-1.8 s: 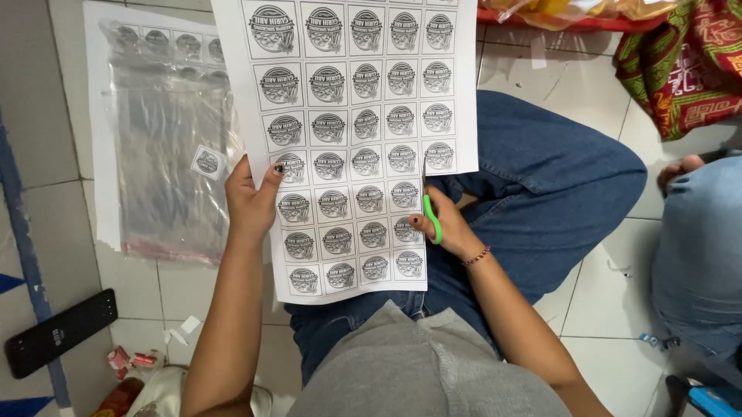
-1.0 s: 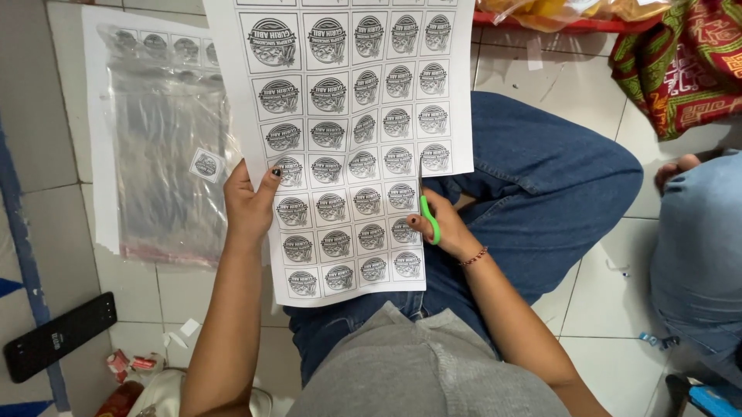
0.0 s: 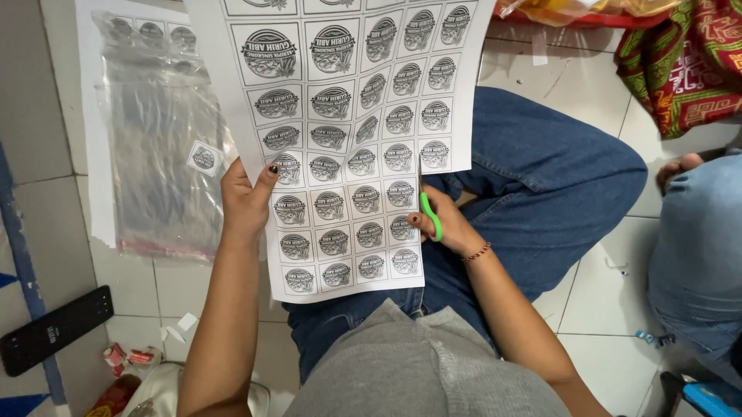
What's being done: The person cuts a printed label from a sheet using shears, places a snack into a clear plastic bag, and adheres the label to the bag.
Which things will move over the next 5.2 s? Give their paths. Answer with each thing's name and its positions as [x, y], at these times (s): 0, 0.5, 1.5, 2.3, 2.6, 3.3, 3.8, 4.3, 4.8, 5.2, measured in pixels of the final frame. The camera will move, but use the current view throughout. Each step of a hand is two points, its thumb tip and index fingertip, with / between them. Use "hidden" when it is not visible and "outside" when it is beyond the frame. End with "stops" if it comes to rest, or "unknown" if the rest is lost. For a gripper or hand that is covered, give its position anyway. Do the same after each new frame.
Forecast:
green-handled scissors: [425, 202] [424, 201] [424, 201] [426, 202] [426, 202] [426, 201] [426, 200] [426, 197] [424, 188] [424, 184]
right hand: [408, 213]/[412, 206] [408, 214]/[412, 209] [404, 214]/[415, 213] [404, 213]/[416, 212] [405, 214]/[417, 213] [405, 212]/[417, 211] [406, 213]/[419, 211] [405, 209]/[419, 208] [402, 198]/[415, 200] [399, 192]/[413, 194]

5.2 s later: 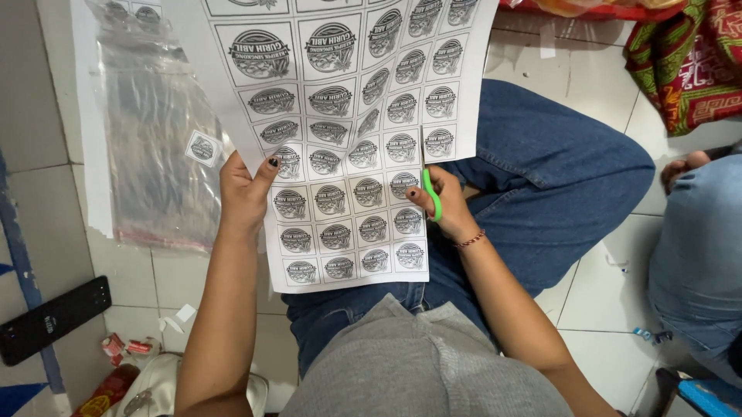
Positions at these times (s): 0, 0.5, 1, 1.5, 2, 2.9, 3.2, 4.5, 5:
printed label sheet: [350, 120] [351, 120] [350, 120] [350, 120] [350, 120] [368, 119] [389, 126] [353, 120] [359, 126]
green-handled scissors: [428, 180] [428, 180] [426, 180] [426, 181] [427, 181] [522, 175] [514, 173] [469, 276] [446, 266]
left hand: [277, 156]/[271, 150] [277, 156]/[271, 152] [276, 156]/[269, 152] [277, 155]/[270, 151] [276, 155]/[270, 154] [260, 117]/[256, 107] [279, 98]/[288, 71] [407, 212]/[403, 216] [408, 221]/[404, 226]
right hand: [403, 187]/[417, 189] [404, 190]/[418, 192] [404, 191]/[418, 192] [402, 192]/[418, 192] [404, 191]/[420, 191] [494, 186]/[498, 167] [480, 180]/[483, 153] [455, 303]/[455, 282] [433, 292]/[435, 272]

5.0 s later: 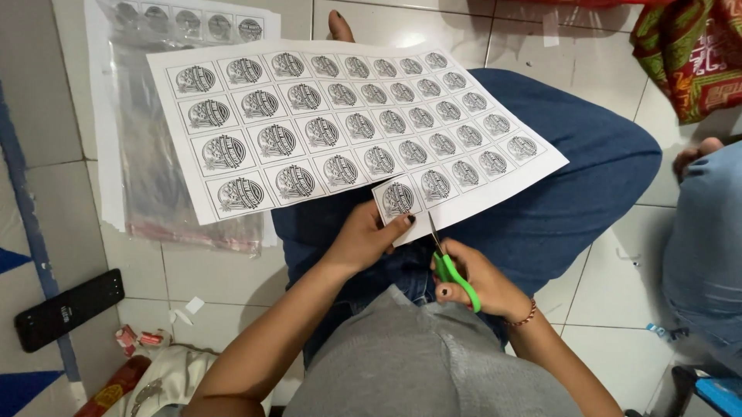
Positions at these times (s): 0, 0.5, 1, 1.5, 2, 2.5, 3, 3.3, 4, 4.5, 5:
green-handled scissors: [446, 264] [442, 262] [442, 262] [441, 261] [440, 261] [439, 262] [438, 255] stops
right hand: [433, 291]/[436, 271] [428, 290]/[432, 268] [427, 289]/[435, 270] [426, 290]/[435, 270] [427, 291]/[435, 271] [425, 292]/[435, 273] [425, 277]/[427, 266] stops

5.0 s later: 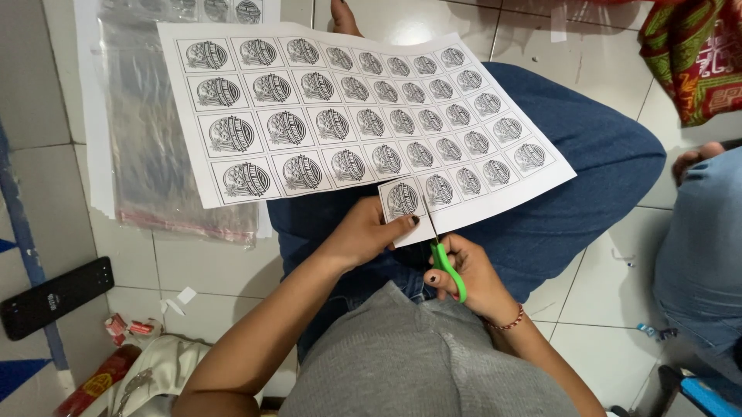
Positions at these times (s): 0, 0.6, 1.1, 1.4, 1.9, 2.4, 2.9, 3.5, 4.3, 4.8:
left hand: [413, 222]/[408, 229] [405, 211]/[402, 229] [405, 212]/[400, 229] [406, 213]/[397, 230] [406, 213]/[398, 231] [404, 213]/[397, 231] [406, 213]/[398, 231] [407, 207]/[409, 222] [405, 211]/[408, 224] [401, 211]/[409, 223]
right hand: [426, 276]/[432, 260] [425, 277]/[433, 261] [422, 266]/[423, 254] [422, 264]/[426, 253] [422, 267]/[429, 255] [423, 268]/[430, 257] [424, 269]/[431, 257] [417, 265]/[420, 256] [411, 256]/[419, 269] [410, 256]/[423, 269]

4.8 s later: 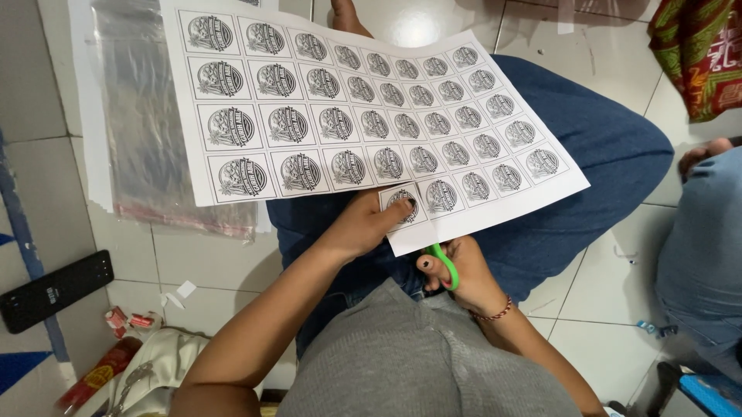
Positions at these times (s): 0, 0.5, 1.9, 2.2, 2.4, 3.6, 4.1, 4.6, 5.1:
printed label sheet: [374, 119] [376, 121] [435, 51] stops
green-handled scissors: [438, 251] [441, 251] [539, 217] [559, 205] [556, 198] [483, 252] [481, 251] [479, 250] [476, 246]
left hand: [404, 210]/[411, 221] [408, 212]/[409, 225] [451, 208]/[457, 199] [453, 211]/[450, 222] [454, 204]/[443, 223] [455, 213]/[444, 225] [457, 217]/[445, 229] [455, 215]/[444, 227] [452, 210]/[436, 227]
right hand: [413, 255]/[425, 268] [413, 252]/[424, 259] [480, 218]/[510, 190] [498, 201]/[527, 175] [498, 210]/[534, 160] [451, 288]/[467, 233] [451, 290]/[464, 232] [453, 289]/[466, 234] [445, 281]/[464, 233]

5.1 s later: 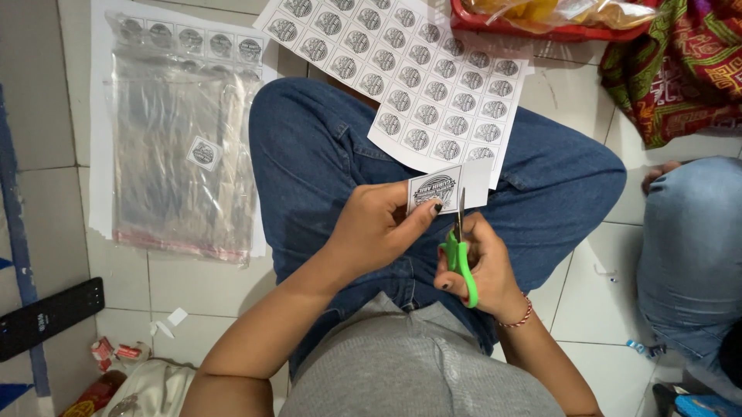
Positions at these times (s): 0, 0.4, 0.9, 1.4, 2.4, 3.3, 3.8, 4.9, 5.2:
right hand: [433, 280]/[450, 236] [432, 279]/[451, 239] [430, 273]/[451, 237] [432, 273]/[452, 239] [431, 275]/[444, 227] [427, 270]/[445, 233] [430, 268]/[448, 235] [428, 267]/[446, 228] [431, 265]/[446, 221]

